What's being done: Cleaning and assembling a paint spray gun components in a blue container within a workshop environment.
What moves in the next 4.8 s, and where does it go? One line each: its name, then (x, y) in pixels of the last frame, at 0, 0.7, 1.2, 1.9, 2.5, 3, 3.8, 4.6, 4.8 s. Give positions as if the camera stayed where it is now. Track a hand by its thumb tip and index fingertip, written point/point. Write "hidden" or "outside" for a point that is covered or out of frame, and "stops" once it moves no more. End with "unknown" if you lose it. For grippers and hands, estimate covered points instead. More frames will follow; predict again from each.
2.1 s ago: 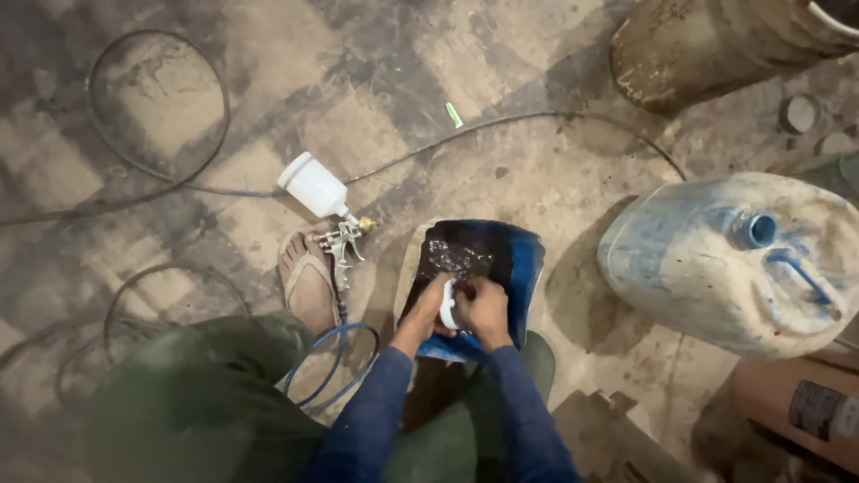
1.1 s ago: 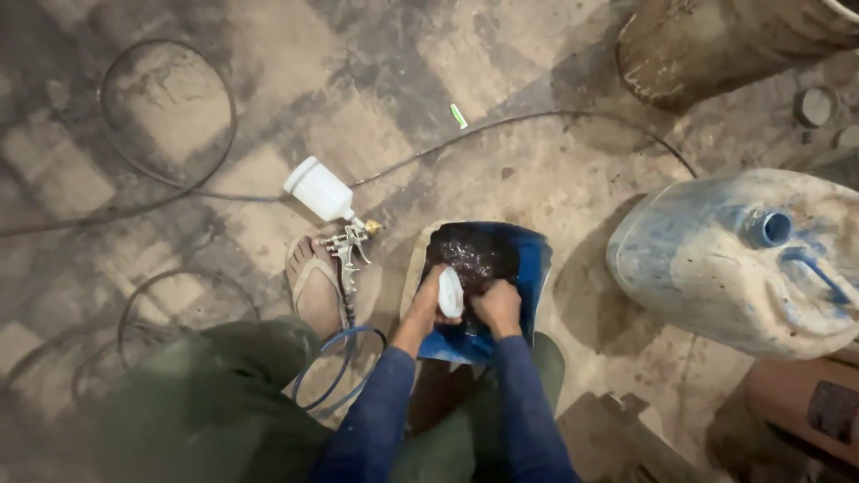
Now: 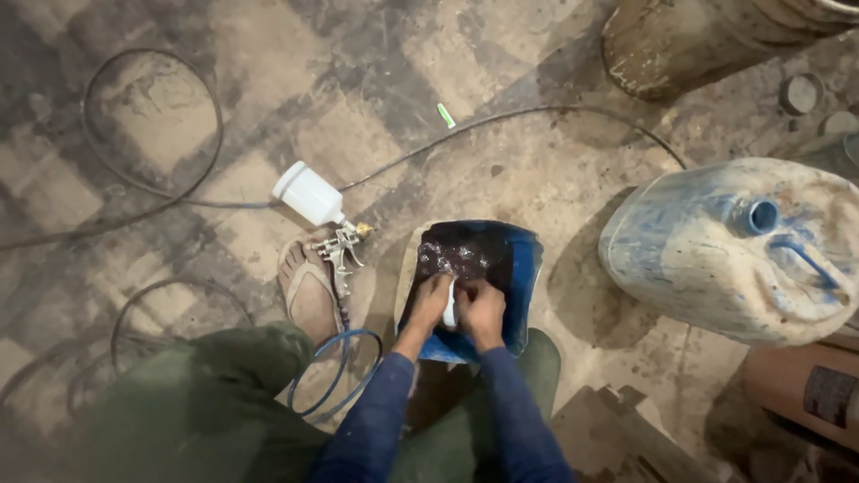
small dark cleaning rag: (464, 291) (466, 288) (482, 283) (464, 287) (466, 290) (491, 277) (461, 295) (463, 291) (461, 286)
right hand: (459, 286)/(465, 282) (456, 292)/(460, 284) (474, 281)/(483, 279) (459, 284)/(462, 277) (455, 288)/(464, 285) (481, 272)/(487, 265) (451, 296)/(458, 289) (448, 297)/(456, 296) (457, 281)/(460, 273)

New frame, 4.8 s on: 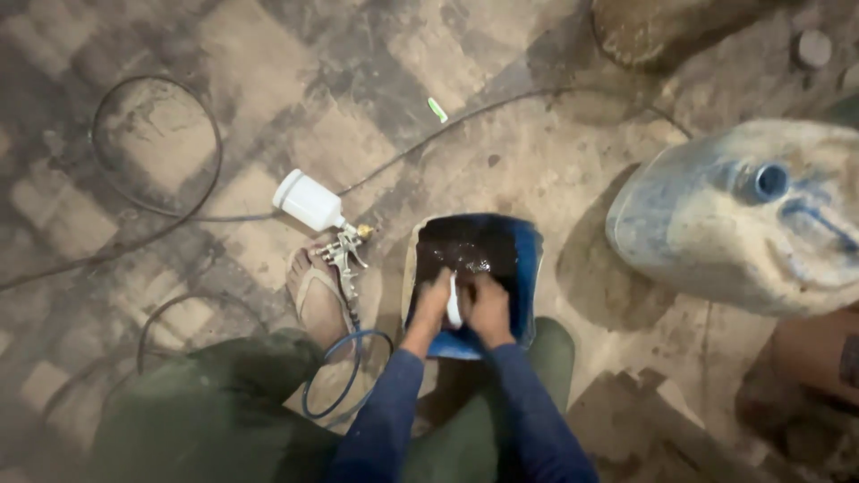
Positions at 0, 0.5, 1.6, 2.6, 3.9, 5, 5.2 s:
small dark cleaning rag: (468, 287) (485, 287) (467, 288) (484, 295) (462, 294) (476, 293) (491, 280)
left hand: (450, 270)/(450, 279) (436, 264)/(451, 274) (451, 269)/(468, 296) (445, 262)/(459, 273) (450, 277)/(464, 298) (442, 271)/(457, 283) (439, 265)/(456, 272)
right hand: (464, 283)/(467, 275) (471, 286)/(476, 285) (461, 290)/(465, 281) (474, 295)/(477, 296) (460, 294)/(462, 283) (468, 296)/(477, 296) (487, 284)/(496, 272)

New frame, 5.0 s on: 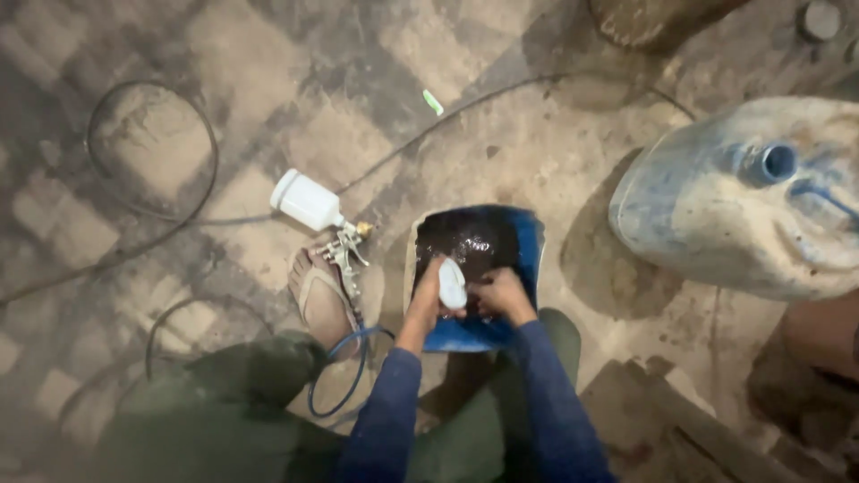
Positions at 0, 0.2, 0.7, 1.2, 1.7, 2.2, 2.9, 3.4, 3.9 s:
small dark cleaning rag: (479, 282) (493, 267) (475, 279) (474, 275) (475, 281) (475, 282) (487, 281) (473, 280) (473, 278)
left hand: (443, 261)/(459, 272) (439, 256)/(457, 261) (448, 260)/(462, 271) (462, 262)/(470, 275) (456, 263)/(468, 280) (456, 262)/(469, 285) (439, 254)/(455, 249) (457, 263)/(463, 256) (461, 265)/(465, 257)
right hand: (470, 285)/(480, 284) (489, 272)/(498, 259) (465, 278)/(471, 268) (467, 275)/(477, 272) (464, 277)/(471, 269) (466, 278)/(474, 275) (476, 279)/(483, 275) (462, 281)/(468, 285) (465, 282)/(470, 288)

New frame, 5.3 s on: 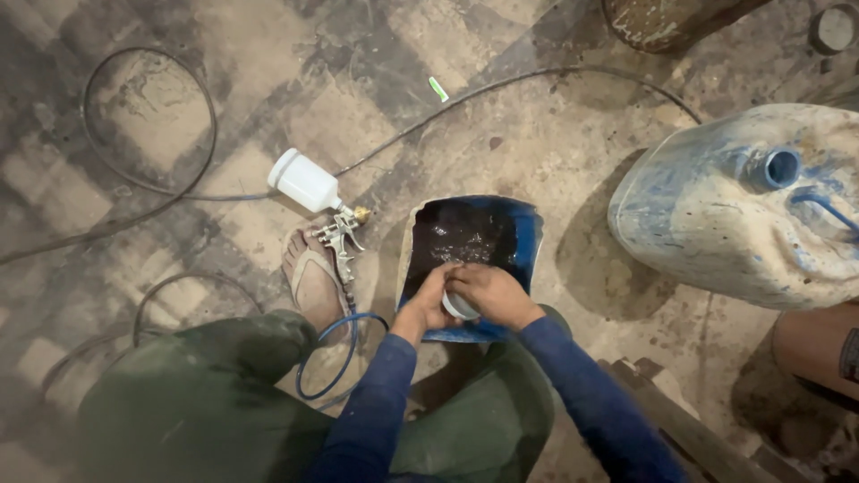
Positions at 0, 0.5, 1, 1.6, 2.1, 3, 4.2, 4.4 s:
white round plastic cup lid: (459, 299) (459, 268) (462, 258) (449, 266) (445, 263) (449, 285) (452, 295) (448, 295)
small dark cleaning rag: hidden hidden hidden hidden (488, 285) hidden (468, 289) (466, 289)
left hand: (456, 261)/(472, 280) (460, 263)/(460, 253) (466, 261)/(467, 244) (425, 239)/(457, 230) (421, 237)/(456, 232) (459, 251)/(472, 243) (450, 270)/(456, 262) (448, 276)/(453, 265)
right hand: (463, 296)/(451, 285) (463, 283)/(462, 290) (470, 276)/(469, 282) (475, 270)/(486, 263) (485, 283)/(489, 272) (472, 269)/(467, 254) (459, 288)/(466, 280) (459, 287)/(469, 281)

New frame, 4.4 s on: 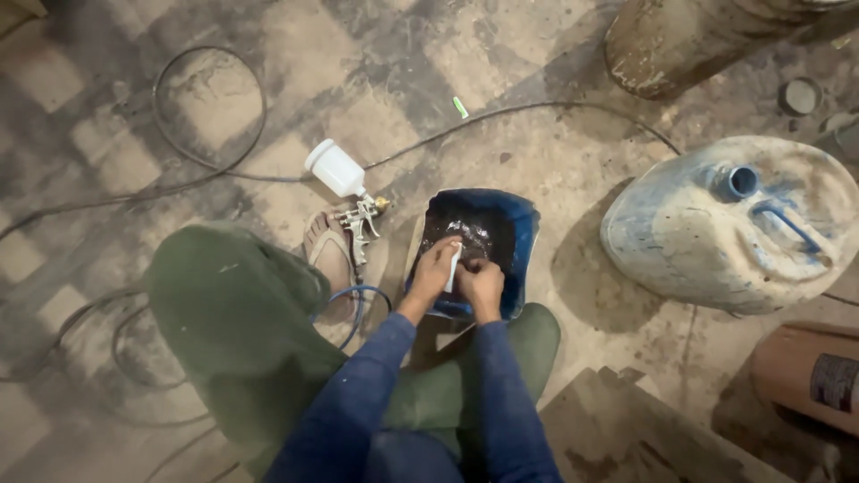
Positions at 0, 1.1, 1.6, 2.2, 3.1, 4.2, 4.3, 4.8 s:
white round plastic cup lid: (452, 267) (455, 261) (454, 258) (450, 251) (451, 257) (455, 253) (453, 252) (473, 251)
small dark cleaning rag: (468, 264) (477, 251) (474, 247) (491, 246) (468, 248) (487, 258) (488, 258) (503, 270)
left hand: (454, 247)/(459, 242) (457, 239)/(467, 236) (452, 234)/(464, 234) (441, 229)/(454, 228) (447, 236)/(456, 243) (442, 230)/(460, 229) (441, 229)/(459, 227) (491, 258)/(460, 223)
right hand: (463, 260)/(472, 258) (465, 249)/(472, 251) (466, 241)/(474, 242) (484, 240)/(494, 238) (457, 248)/(465, 249) (487, 253)/(492, 246) (484, 255)/(489, 248) (493, 262)/(497, 254)

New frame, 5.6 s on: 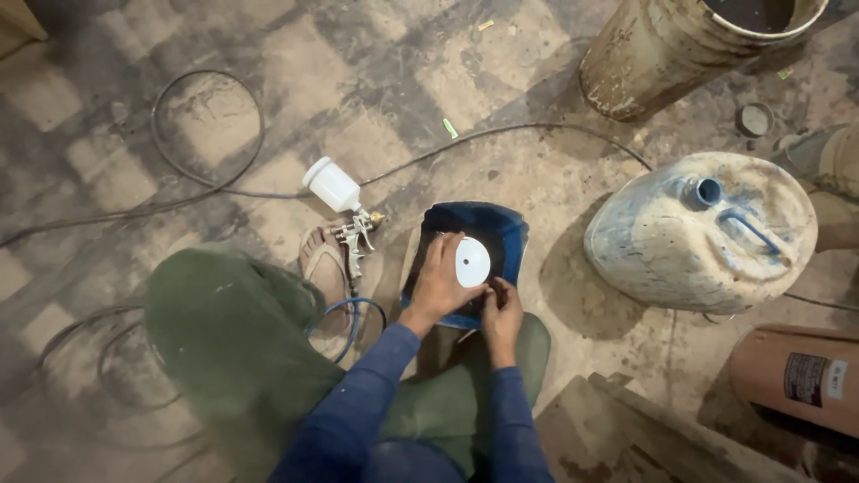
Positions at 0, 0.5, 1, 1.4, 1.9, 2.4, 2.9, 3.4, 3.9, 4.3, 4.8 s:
white round plastic cup lid: (471, 262) (463, 262) (457, 258) (455, 258) (456, 264) (444, 263) (447, 267) (451, 268) (457, 269) (458, 267) (444, 286)
small dark cleaning rag: (498, 291) (502, 286) (493, 274) (485, 263) (476, 261) (482, 278) (465, 275) (461, 277) (466, 276) (467, 276) hidden
left hand: (483, 289)/(460, 233) (472, 286)/(451, 233) (471, 276)/(438, 232) (465, 282)/(448, 228) (460, 291)/(458, 232) (455, 273)/(437, 233) (458, 251)/(459, 239) (461, 254)/(465, 247) (462, 253)/(468, 249) (463, 252)/(470, 249) (455, 258)/(462, 266)
right hand: (491, 289)/(497, 279) (492, 276)/(497, 277) (462, 281)/(465, 275) (477, 258)/(480, 251) (470, 261)/(473, 251) (477, 276)/(477, 270) (457, 276)/(457, 269) (459, 274)/(461, 267) (460, 274)/(462, 269) (460, 275)/(461, 272) (450, 288)/(449, 275)

